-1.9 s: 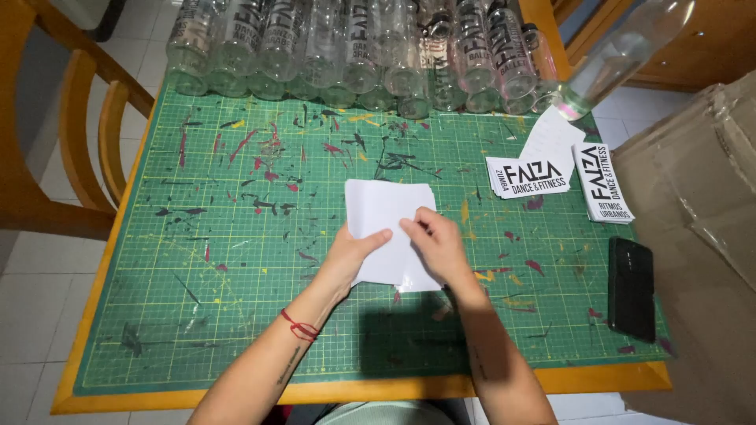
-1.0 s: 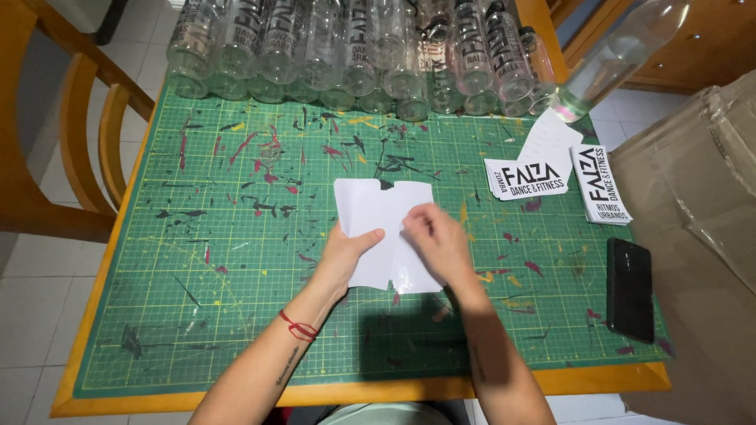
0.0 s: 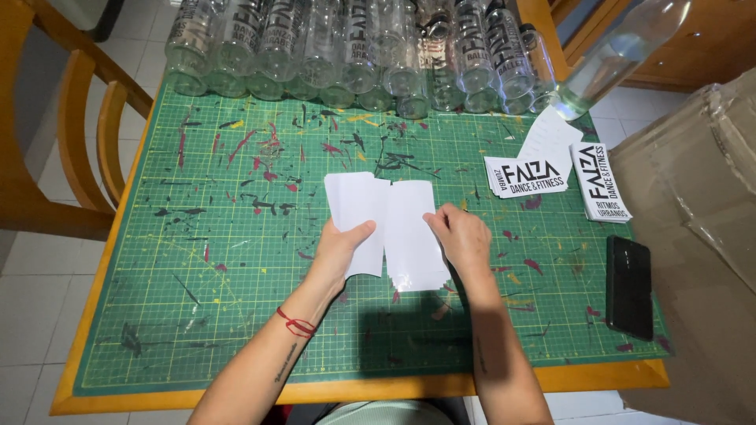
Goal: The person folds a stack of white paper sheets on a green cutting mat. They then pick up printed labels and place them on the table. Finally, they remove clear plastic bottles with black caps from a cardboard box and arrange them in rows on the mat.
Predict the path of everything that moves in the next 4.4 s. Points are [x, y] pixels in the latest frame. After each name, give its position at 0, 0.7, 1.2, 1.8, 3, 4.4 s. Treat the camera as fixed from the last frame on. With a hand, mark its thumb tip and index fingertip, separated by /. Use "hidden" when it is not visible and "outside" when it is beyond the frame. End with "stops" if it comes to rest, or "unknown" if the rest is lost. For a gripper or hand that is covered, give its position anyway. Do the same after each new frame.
left hand: [382, 219]/[366, 207] [370, 211]/[367, 211] [382, 222]/[367, 211] [374, 220]/[367, 211] [368, 212]/[363, 208] [353, 211]/[361, 213]
right hand: [427, 216]/[442, 230] [415, 219]/[418, 228] [413, 213]/[418, 212] [426, 212]/[440, 224] [422, 220]/[444, 231] [420, 215]/[426, 234]

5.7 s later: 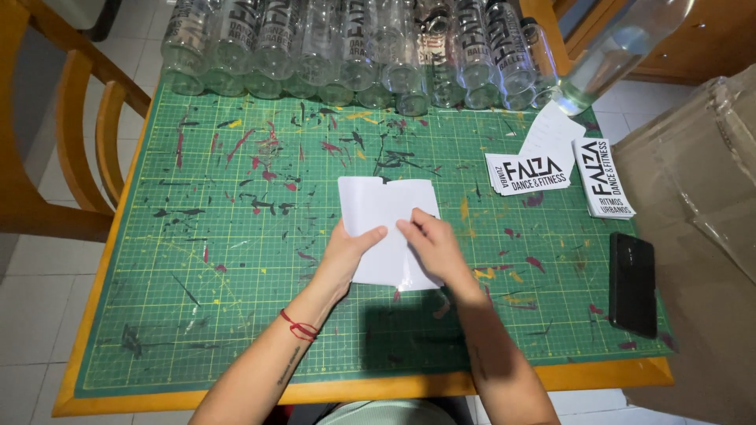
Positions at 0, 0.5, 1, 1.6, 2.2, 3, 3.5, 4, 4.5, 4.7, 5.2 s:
left hand: [397, 225]/[377, 212] [376, 218]/[365, 207] [388, 215]/[376, 210] [390, 224]/[373, 209] [367, 216]/[366, 214] [359, 208]/[365, 214] [395, 229]/[378, 213] [363, 214]/[368, 215] [379, 218]/[369, 211] [397, 229]/[379, 213] [367, 217]/[369, 218]
right hand: [400, 224]/[412, 239] [430, 208]/[444, 228] [406, 219]/[418, 238] [410, 216]/[412, 216] [422, 211]/[443, 232] [426, 209]/[428, 225] [393, 231]/[406, 228] [438, 202]/[445, 224] [430, 216]/[450, 210] [414, 215]/[413, 214] [430, 209]/[440, 229]

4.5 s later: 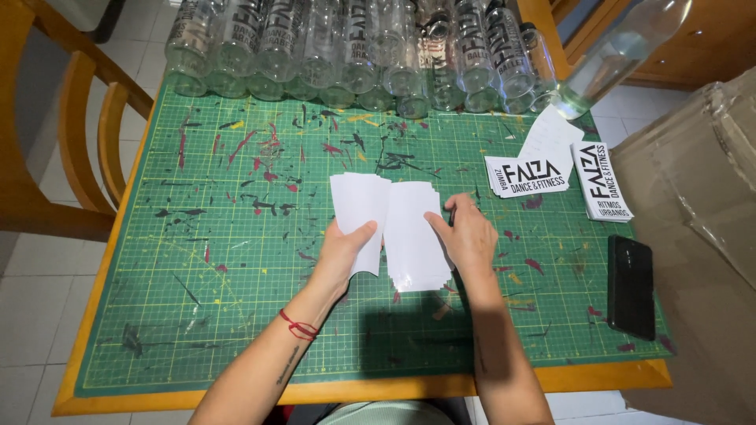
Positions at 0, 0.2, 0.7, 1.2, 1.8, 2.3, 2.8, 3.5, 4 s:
stack of white paper sheets: [390, 231] [391, 233] [392, 231] [391, 234] [395, 234] [395, 230] [392, 234] [409, 244] [418, 250]
left hand: [380, 219]/[369, 212] [397, 231]/[379, 214] [367, 218]/[369, 219] [396, 229]/[381, 214] [373, 220]/[365, 215] [369, 214]/[370, 220] [380, 209]/[380, 217] [418, 309]/[410, 233] [418, 305]/[420, 247]
right hand: [429, 218]/[450, 212] [414, 217]/[413, 216] [429, 211]/[440, 231] [391, 234]/[406, 237] [425, 219]/[445, 219] [423, 211]/[425, 230] [397, 228]/[398, 229] [403, 193]/[404, 178] [399, 207]/[416, 200]

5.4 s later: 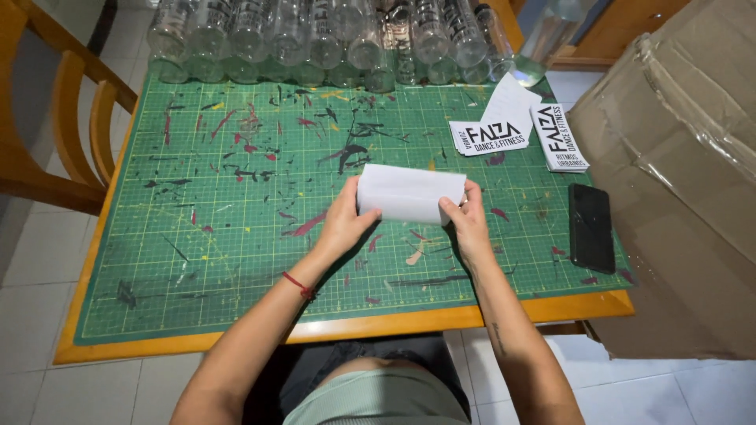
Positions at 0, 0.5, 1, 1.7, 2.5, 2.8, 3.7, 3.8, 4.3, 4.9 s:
stack of white paper sheets: [410, 195] [406, 197] [401, 202] [408, 212] [407, 225] [353, 240] [122, 267] [123, 269] [133, 275] [141, 270]
left hand: [382, 214]/[368, 178] [380, 214]/[373, 174] [378, 215]/[375, 179] [391, 238]/[388, 212] [386, 255]/[384, 236] [336, 275]/[335, 255] [133, 287]/[89, 260] [132, 292]/[96, 265] [135, 296]/[103, 295] [407, 158]/[387, 134]
right hand: [446, 198]/[458, 182] [410, 212]/[421, 174] [411, 215]/[407, 188] [407, 242]/[418, 214] [397, 259]/[404, 237] [351, 280]/[359, 251] [256, 292]/[252, 270] [271, 288]/[268, 267] [388, 247]/[379, 237] [512, 191]/[502, 188]

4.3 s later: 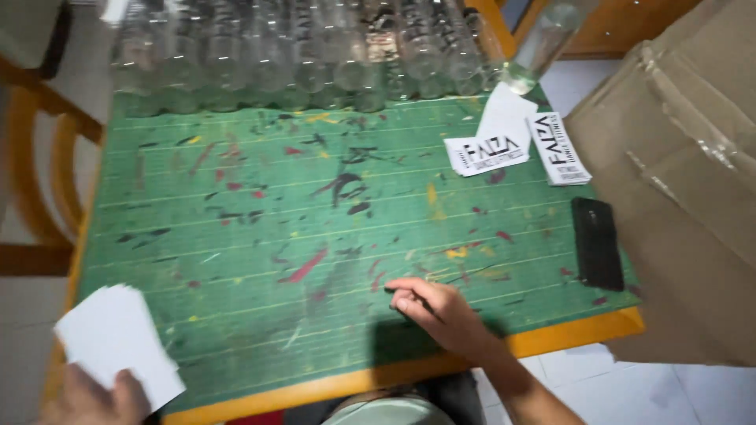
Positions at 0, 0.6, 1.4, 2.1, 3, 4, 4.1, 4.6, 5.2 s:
stack of printed FAIZA Zumba labels: [488, 152] [488, 152] [482, 157] [494, 162] [579, 180] [637, 161] [640, 153] [654, 157] [644, 152]
left hand: [125, 371]/[88, 373] [410, 195]/[386, 168] [459, 168]/[427, 158] [472, 167]/[466, 159] [622, 155]/[606, 156] [679, 118]/[645, 137] [658, 102]/[635, 134] [681, 117]/[646, 128] [653, 116]/[636, 127]
right hand: [400, 302]/[389, 289] [523, 225]/[511, 220] [547, 183]/[535, 177] [517, 159]/[510, 150] [612, 184]/[611, 180] [697, 142]/[679, 154] [698, 132]/[683, 148] [713, 136]/[693, 115] [709, 127]/[695, 97]

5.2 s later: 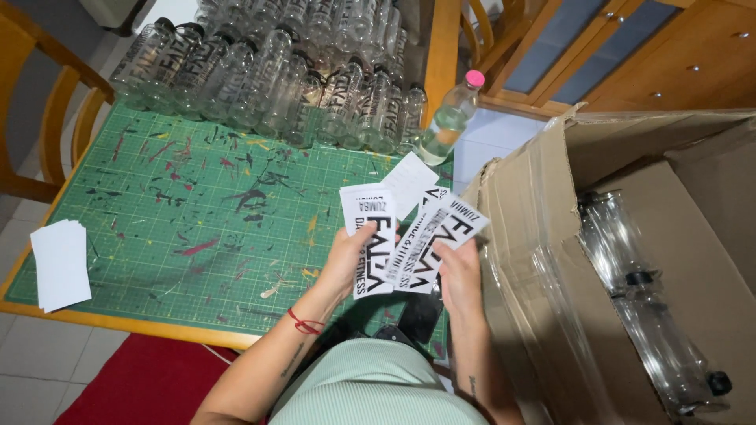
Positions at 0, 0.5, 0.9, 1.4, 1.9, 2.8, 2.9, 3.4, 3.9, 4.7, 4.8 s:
left hand: [381, 222]/[382, 225] [398, 220]/[397, 225] [398, 226]/[392, 225] [392, 219]/[384, 223] [383, 210]/[389, 222] [392, 224]/[387, 223] [395, 228]/[389, 226] [399, 218]/[398, 224] [400, 225]/[392, 222] [396, 220]/[389, 221] [402, 226]/[393, 225]
right hand: [433, 241]/[449, 217] [417, 245]/[423, 228] [410, 260]/[420, 239] [429, 246]/[442, 223] [431, 246]/[441, 228] [429, 252]/[446, 223] [417, 257]/[433, 229] [409, 255]/[418, 234] [416, 258]/[429, 234] [428, 256]/[446, 228] [415, 262]/[428, 236]

